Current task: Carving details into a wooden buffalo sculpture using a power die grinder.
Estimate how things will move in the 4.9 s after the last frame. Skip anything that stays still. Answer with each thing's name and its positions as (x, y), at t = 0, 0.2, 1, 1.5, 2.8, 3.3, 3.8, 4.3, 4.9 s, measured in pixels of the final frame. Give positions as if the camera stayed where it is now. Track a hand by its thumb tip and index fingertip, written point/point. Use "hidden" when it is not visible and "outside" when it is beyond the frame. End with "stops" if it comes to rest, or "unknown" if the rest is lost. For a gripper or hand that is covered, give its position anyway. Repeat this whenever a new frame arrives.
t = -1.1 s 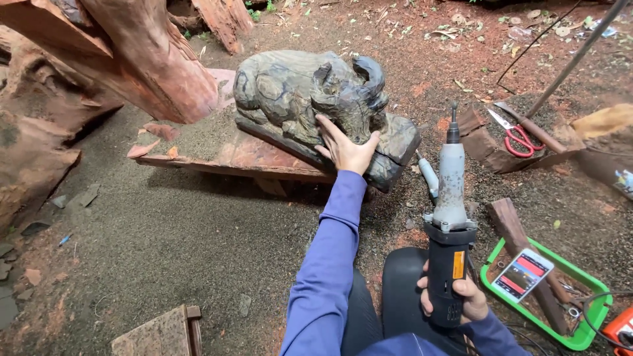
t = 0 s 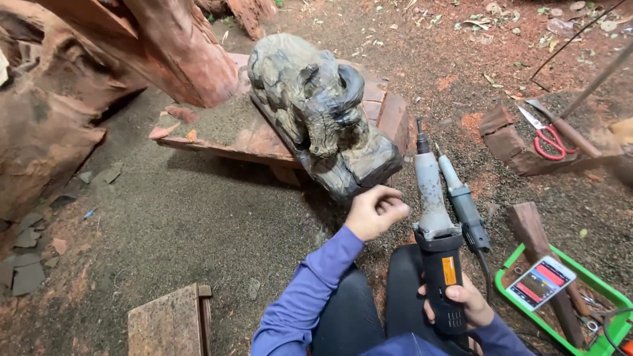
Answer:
wooden buffalo sculpture: (318, 111) (318, 111) (305, 121) (302, 125) (276, 136) stops
large black and silver die grinder: (437, 235) (435, 240) (457, 239) (451, 236) (390, 238) (387, 236) (384, 235) stops
left hand: (399, 207)/(398, 194) (405, 215)/(409, 203) (319, 199)/(323, 193) (303, 205)/(314, 194) (368, 195)/(371, 181) (364, 186)/(370, 183) stops
right hand: (451, 292)/(428, 274) (450, 298)/(427, 277) (465, 302)/(439, 279) (463, 297)/(436, 278) (435, 313)/(429, 250) (422, 312)/(423, 250) (416, 310)/(421, 250) (412, 311)/(420, 251) (411, 310)/(416, 252)

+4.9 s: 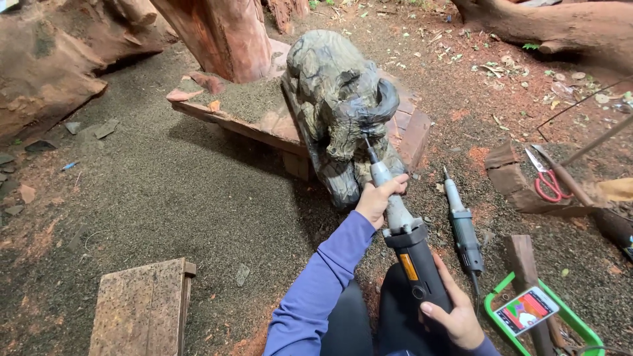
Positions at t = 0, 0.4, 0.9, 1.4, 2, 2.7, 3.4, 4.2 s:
left hand: (400, 186)/(405, 179) (400, 190)/(405, 181) (397, 189)/(404, 179) (398, 188)/(404, 184) (393, 189)/(400, 187) (394, 191)/(405, 181) (389, 188)/(395, 185) (388, 190)/(400, 179)

